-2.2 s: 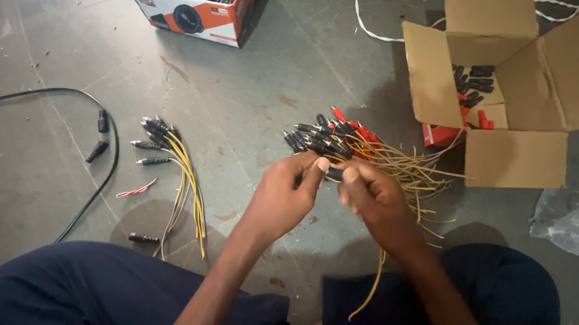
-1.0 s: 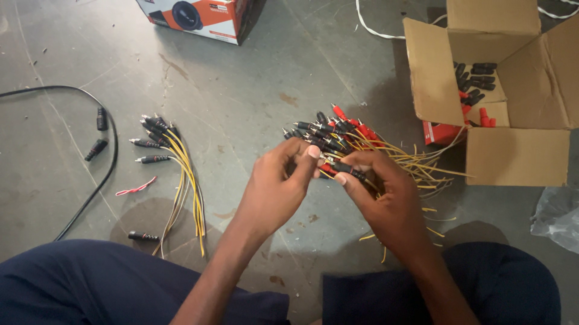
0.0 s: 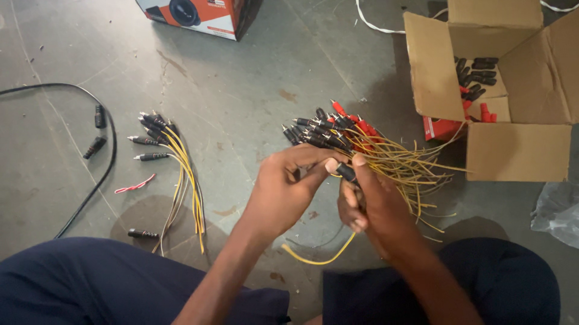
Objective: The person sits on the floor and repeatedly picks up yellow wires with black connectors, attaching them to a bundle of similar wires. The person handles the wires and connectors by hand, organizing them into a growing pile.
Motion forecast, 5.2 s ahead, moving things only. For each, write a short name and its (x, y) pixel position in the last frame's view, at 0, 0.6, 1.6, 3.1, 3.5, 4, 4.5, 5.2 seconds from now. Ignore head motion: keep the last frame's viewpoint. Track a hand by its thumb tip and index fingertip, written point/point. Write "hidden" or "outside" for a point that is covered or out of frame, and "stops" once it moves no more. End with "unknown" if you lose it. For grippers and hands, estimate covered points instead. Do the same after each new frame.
yellow wire with black connector: (348, 173) (340, 168) (339, 172) (341, 175) (342, 175) (342, 174) (358, 145) hidden
left hand: (334, 166)/(340, 158) (326, 163)/(333, 154) (328, 166)/(316, 173) (333, 171)/(330, 171) (329, 174)/(328, 173) (330, 170)/(326, 171) (287, 158)/(269, 159) (172, 163)/(157, 160)
right hand: (363, 153)/(351, 197) (353, 168)/(340, 186) (344, 175)/(348, 184) (354, 183)/(352, 190) (355, 182)/(348, 182) (345, 176)/(337, 188) (353, 150)/(362, 137) (344, 173)/(342, 162)

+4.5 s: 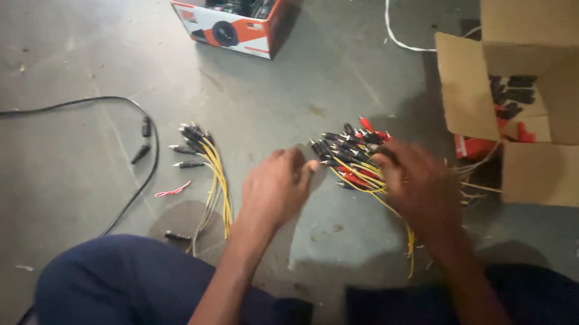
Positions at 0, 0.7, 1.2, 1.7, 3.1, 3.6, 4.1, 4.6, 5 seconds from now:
yellow wire with black connector: hidden hidden (180, 150) (366, 201) (363, 183) (368, 183) (371, 181) stops
left hand: (314, 165)/(297, 166) (210, 167)/(198, 163) (179, 162)/(172, 163) (355, 227)/(354, 216) (355, 177)/(347, 186) (345, 169)/(344, 192) (345, 164)/(339, 194) (349, 163)/(353, 177) (347, 164)/(351, 178)
right hand: (379, 160)/(388, 147) (369, 182)/(367, 171) (366, 179)/(363, 173) (363, 171)/(350, 166) (373, 183)/(369, 180) (364, 197)/(365, 177) (362, 191)/(365, 174) (370, 185)/(371, 176) (368, 186)/(366, 180)

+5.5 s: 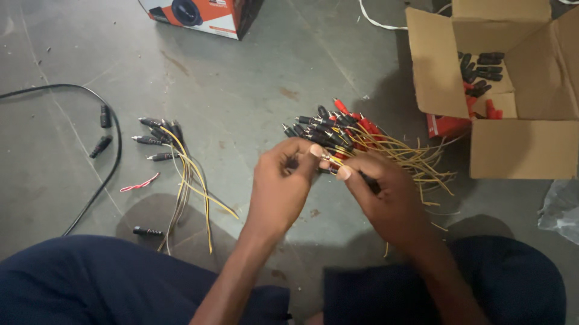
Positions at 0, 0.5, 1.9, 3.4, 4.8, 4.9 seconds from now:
left hand: (316, 150)/(322, 164) (308, 142)/(315, 142) (326, 152)/(338, 149) (336, 160)/(345, 155) (328, 171)/(330, 166) (329, 170)/(325, 170)
right hand: (344, 175)/(337, 167) (358, 180)/(352, 157) (346, 176)/(348, 154) (358, 163)/(349, 190) (359, 161)/(353, 194) (355, 163)/(350, 190)

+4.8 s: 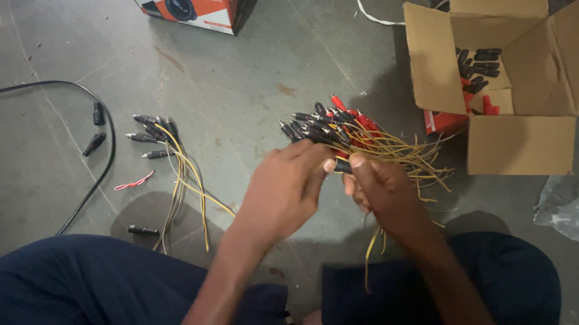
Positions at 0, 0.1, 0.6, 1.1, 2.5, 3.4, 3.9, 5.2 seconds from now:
yellow wire with black connector: (344, 167) (343, 166) (346, 167) (347, 165) (344, 163) (343, 158) (366, 158) hidden
yellow wire with black connector: (190, 187) (190, 187) (190, 187) (190, 187) (190, 187) (190, 187) (190, 187) (343, 176)
left hand: (326, 167)/(328, 162) (327, 165)/(323, 166) (323, 145)/(313, 185) (320, 150)/(315, 178) (334, 157)/(341, 155) (330, 147)/(336, 151) (328, 151)/(325, 157) (346, 207)/(341, 205)
right hand: (357, 157)/(351, 190) (353, 159)/(348, 186) (341, 176)/(343, 155) (340, 175)/(345, 154) (357, 167)/(347, 174) (345, 165)/(336, 170) (356, 157)/(357, 158) (339, 148)/(330, 144)

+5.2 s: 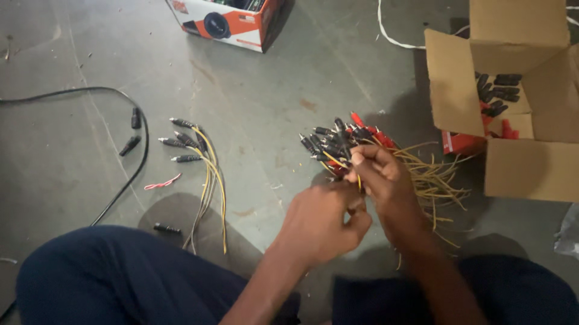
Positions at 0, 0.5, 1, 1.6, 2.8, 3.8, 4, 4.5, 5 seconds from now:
yellow wire with black connector: (359, 183) (346, 171) (355, 174) (352, 172) (359, 176) (359, 178) (357, 181) (369, 189) (368, 188)
left hand: (362, 212)/(356, 211) (331, 166)/(326, 157) (340, 173)/(345, 162) (339, 166)/(335, 177) (342, 161)/(331, 174) (338, 162)/(328, 178) (321, 156)/(318, 173) (341, 162)/(342, 172) (341, 158)/(342, 167)
right hand: (356, 158)/(348, 155) (359, 168)/(356, 176) (365, 170)/(360, 195) (361, 176)/(358, 173) (350, 187)/(360, 167) (348, 187)/(351, 169) (347, 186)/(350, 164) (352, 184)/(350, 171) (353, 179)/(350, 178)

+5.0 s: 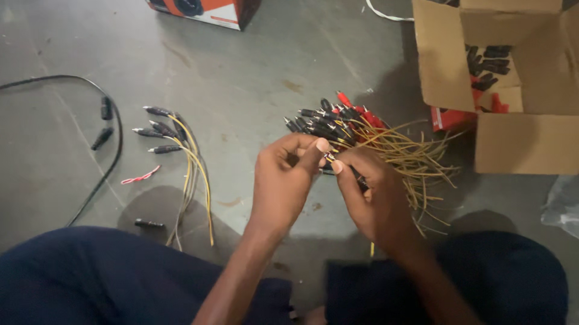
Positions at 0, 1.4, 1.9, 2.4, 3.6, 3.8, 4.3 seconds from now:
yellow wire with black connector: (354, 174) (349, 162) (339, 164) (338, 161) (345, 174) (334, 161) (337, 162)
left hand: (325, 142)/(326, 153) (323, 139)/(318, 161) (329, 146)/(328, 160) (330, 144)/(333, 157) (331, 143)/(330, 160) (328, 143)/(326, 160) (333, 145)/(330, 162)
right hand: (337, 165)/(335, 163) (346, 172)/(344, 152) (349, 153)/(334, 175) (347, 167)/(343, 166) (354, 155)/(346, 203) (341, 166)/(337, 176) (339, 168)/(340, 187)

